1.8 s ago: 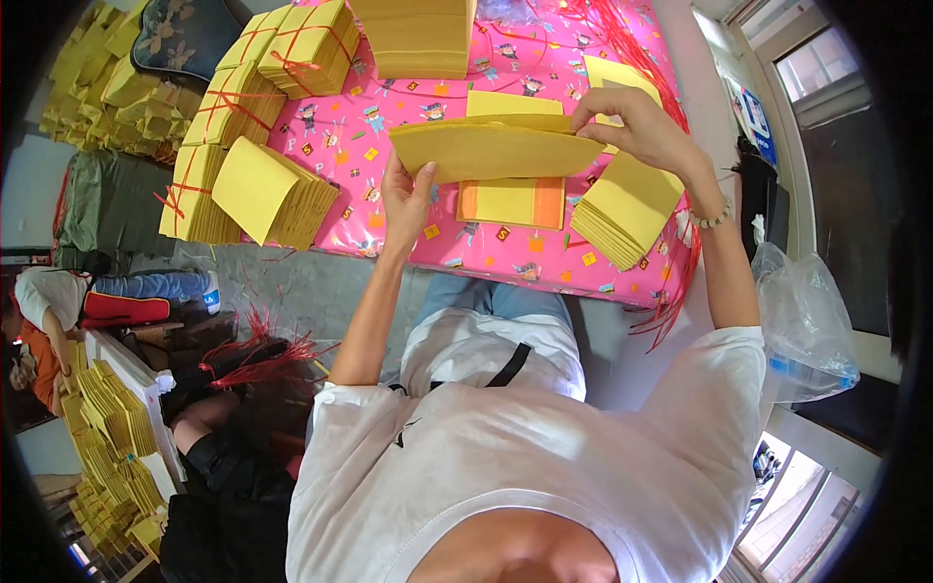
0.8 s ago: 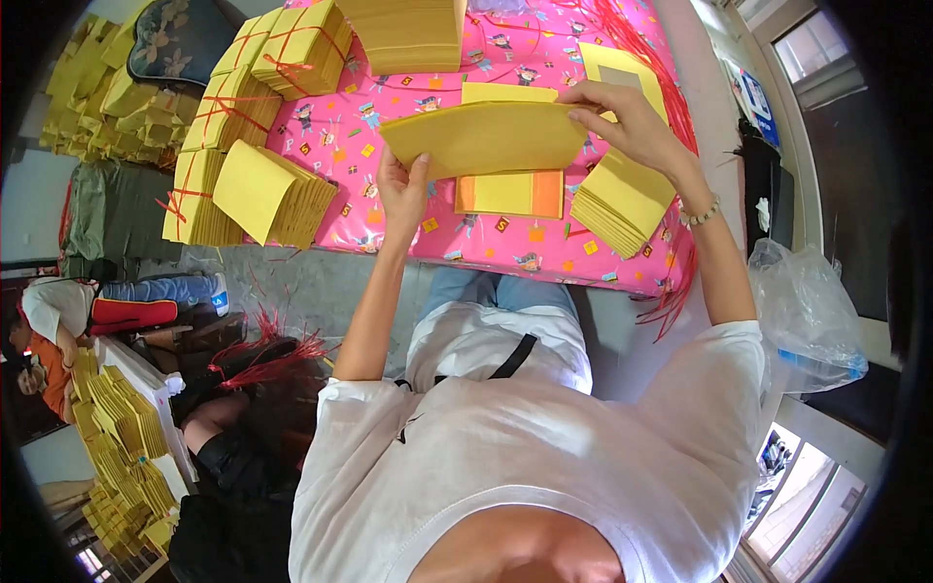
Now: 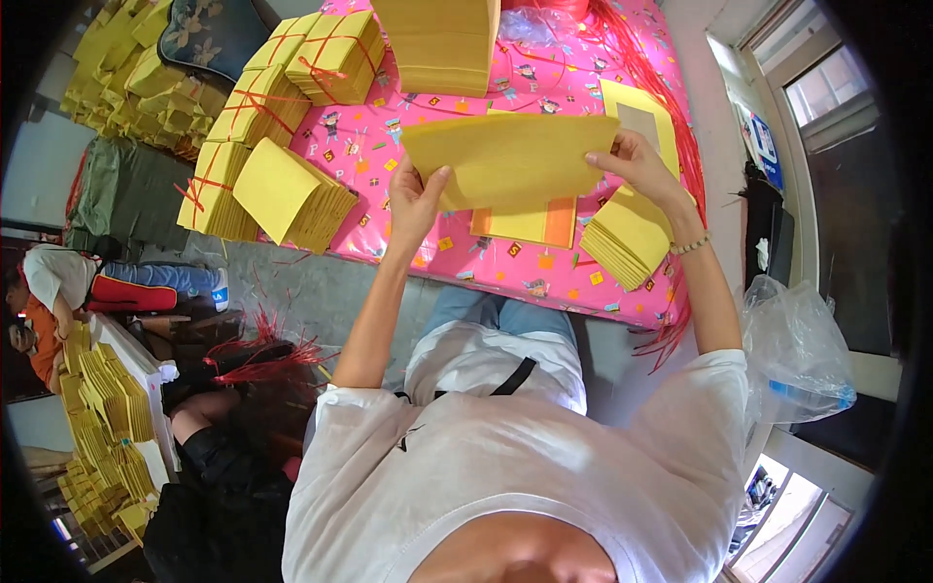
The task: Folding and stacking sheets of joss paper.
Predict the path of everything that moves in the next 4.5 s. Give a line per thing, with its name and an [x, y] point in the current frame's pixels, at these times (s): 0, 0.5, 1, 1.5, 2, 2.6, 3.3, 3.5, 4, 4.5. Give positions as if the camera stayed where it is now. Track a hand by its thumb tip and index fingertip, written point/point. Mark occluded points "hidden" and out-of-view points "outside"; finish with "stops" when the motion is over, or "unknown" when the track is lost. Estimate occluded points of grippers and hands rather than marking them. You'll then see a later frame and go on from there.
yellow joss paper sheets with gold foil: [510, 159] [524, 185] [534, 228] [549, 238] [520, 185] [525, 195] [504, 202] [512, 208] [517, 205] [523, 215]
left hand: [446, 167]/[440, 146] [468, 186]/[489, 151] [509, 227]/[539, 192] [518, 244]/[535, 196] [481, 218]/[474, 204] [478, 229]/[495, 221] [476, 255]/[492, 243] [470, 260]/[494, 250] [485, 249]/[503, 236] [481, 230]/[495, 221]
right hand: [590, 157]/[579, 140] [582, 156]/[556, 138] [551, 193]/[524, 172] [549, 198]/[518, 169] [594, 198]/[590, 168] [556, 180]/[558, 165] [552, 161]/[547, 155] [544, 168]/[538, 156] [541, 203]/[540, 198] [536, 214]/[533, 207]

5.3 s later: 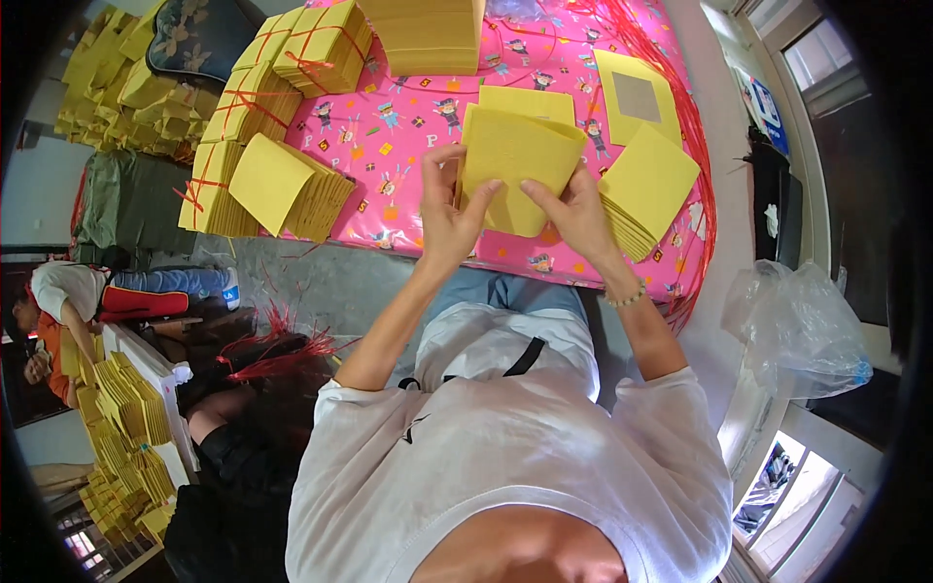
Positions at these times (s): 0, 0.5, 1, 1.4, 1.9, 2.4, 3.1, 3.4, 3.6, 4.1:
yellow joss paper sheets with gold foil: [518, 166] [517, 161] [518, 154] [522, 154] [519, 151] [515, 163] [503, 189] [487, 184] [473, 182] [458, 187]
left hand: [494, 180]/[482, 157] [503, 174]/[492, 141] [510, 144]/[503, 126] [515, 133]/[504, 116] [509, 147]/[497, 120] [501, 168]/[484, 130] [490, 182]/[478, 150] [471, 173]/[468, 153] [459, 171]/[456, 153] [444, 178]/[438, 157]
right hand: [525, 188]/[534, 147] [519, 181]/[529, 146] [527, 147]/[534, 125] [533, 139]/[533, 126] [527, 154]/[535, 121] [530, 160]/[525, 139] [543, 133]/[533, 129] [515, 158]/[507, 170] [500, 160]/[496, 179] [487, 194]/[486, 207]

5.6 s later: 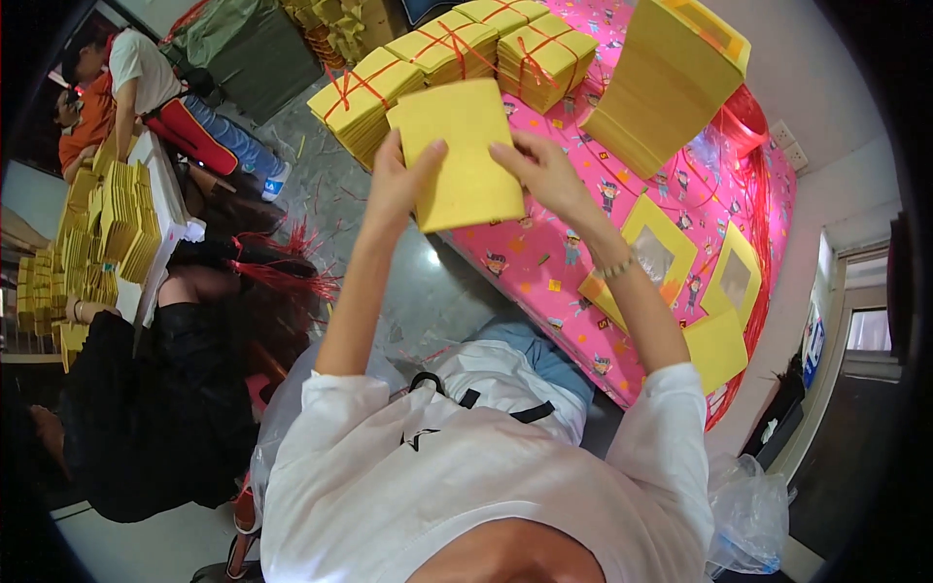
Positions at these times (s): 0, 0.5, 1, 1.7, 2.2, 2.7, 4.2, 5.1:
yellow joss paper sheets with gold foil: [459, 154] [439, 141] [443, 144] [455, 163] [468, 194] hidden hidden hidden
stack of folded yellow joss paper: [472, 167] [472, 167] [472, 167] [467, 179] [494, 208] [673, 263] [690, 277] [721, 310]
left hand: [445, 143]/[435, 127] [425, 132]/[418, 127] [431, 138]/[416, 132] [443, 175]/[417, 162] [452, 210]/[449, 206] [600, 260]/[598, 200] [626, 297]/[629, 235] [632, 298]/[648, 249]
right hand: [495, 150]/[491, 149] [461, 129]/[476, 126] [464, 135]/[484, 128] [473, 158]/[480, 166] [496, 191]/[493, 191] [642, 280]/[660, 248] [701, 311]/[700, 271] [658, 350]/[723, 289]

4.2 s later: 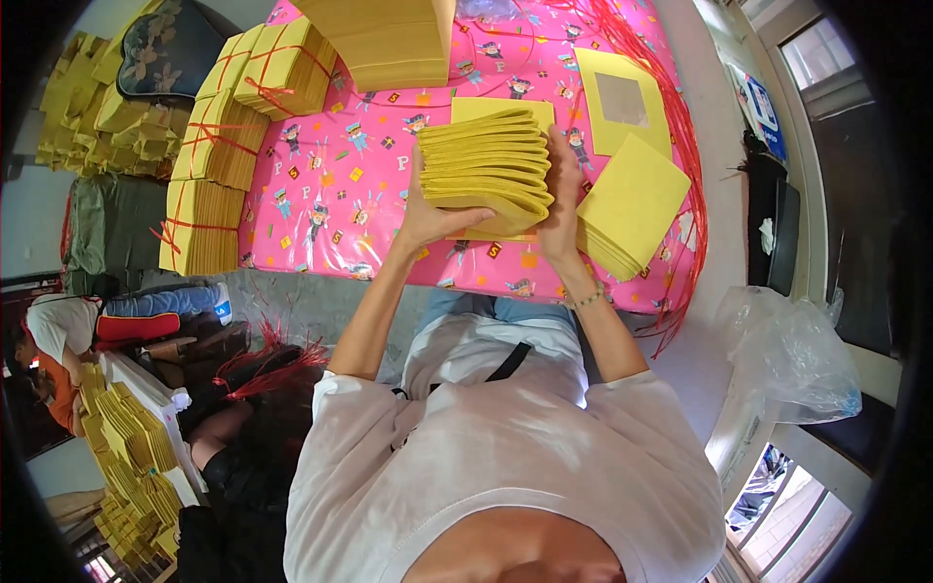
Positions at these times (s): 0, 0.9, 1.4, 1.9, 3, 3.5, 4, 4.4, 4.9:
stack of folded yellow joss paper: [485, 169] [490, 181] [517, 169] [515, 190] [644, 110] [660, 145] [642, 173] [639, 188] [638, 191]
left hand: [491, 215]/[454, 154] [484, 217]/[469, 157] [489, 217]/[488, 105] [478, 232]/[470, 125] [619, 92]/outside [645, 108]/[637, 108] [644, 148]/[642, 153] [639, 170]/[633, 169] [644, 178]/[638, 172]
right hand: [571, 173]/[550, 129] [527, 261]/[566, 136] [611, 204]/[631, 115] [619, 202]/[608, 149] [675, 147]/[662, 135] [663, 200]/[663, 178] [695, 231]/[674, 222] [676, 229]/[661, 226] [658, 223]/[667, 230]

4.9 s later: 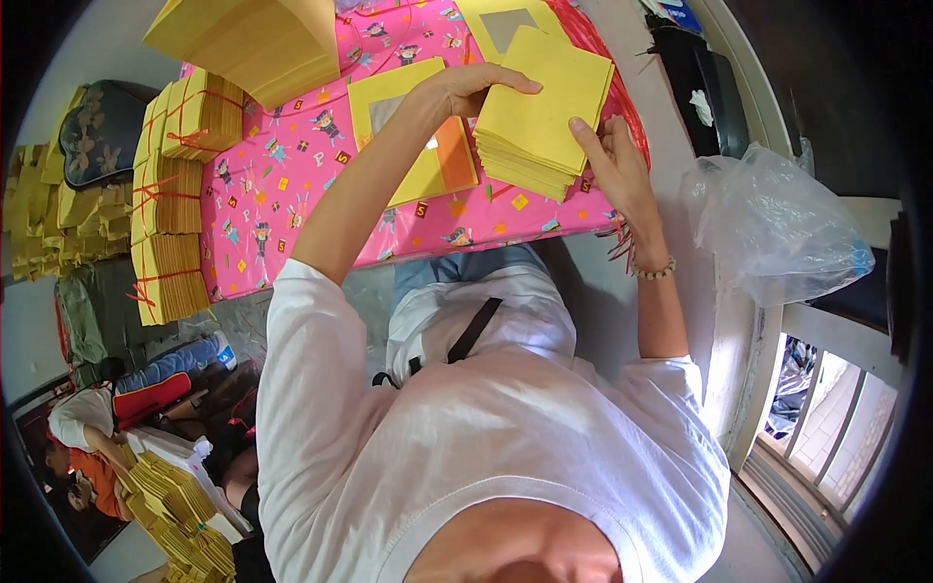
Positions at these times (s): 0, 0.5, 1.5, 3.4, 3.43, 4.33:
left hand: [542, 89]/[543, 88] [549, 99]/[546, 90] [491, 72]/[515, 80] [467, 80]/[488, 65] [469, 80]/[489, 64] [468, 34]/[508, 46]
right hand: [573, 128]/[594, 136] [572, 137]/[589, 122] [600, 114]/[587, 98] [580, 122]/[585, 95] [579, 120]/[583, 92] [537, 211]/[538, 207]

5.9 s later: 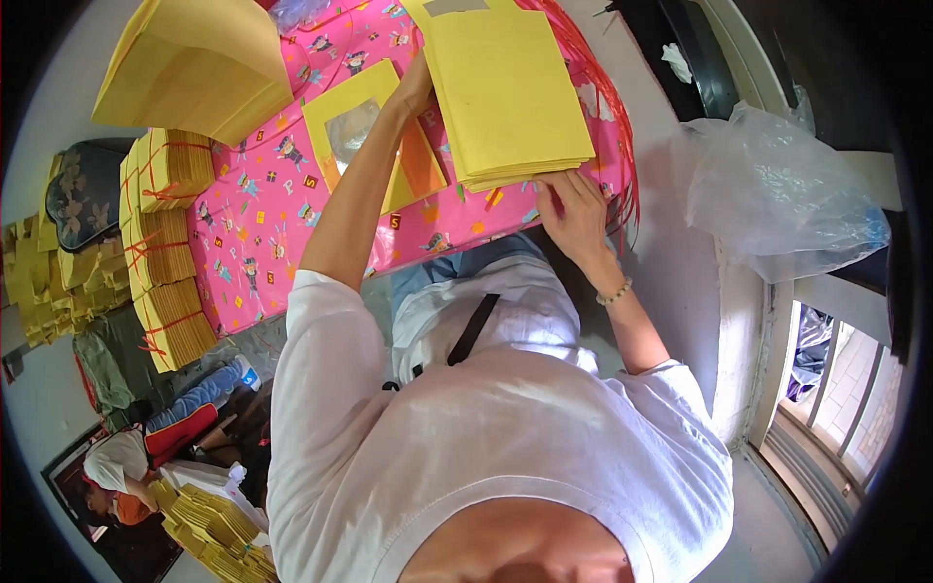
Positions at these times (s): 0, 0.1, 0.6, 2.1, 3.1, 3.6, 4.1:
left hand: [448, 36]/[467, 45] [447, 36]/[466, 42] [406, 3]/[458, 16] [423, 63]/[419, 28] [403, 74]/[420, 46] [404, 89]/[401, 68] [370, 61]/[367, 33]
right hand: [543, 187]/[545, 184] [546, 180]/[546, 178] [514, 198]/[512, 189] [561, 56]/[536, 41] [575, 55]/[557, 47] [573, 45]/[577, 47] [562, 6]/[568, 14]

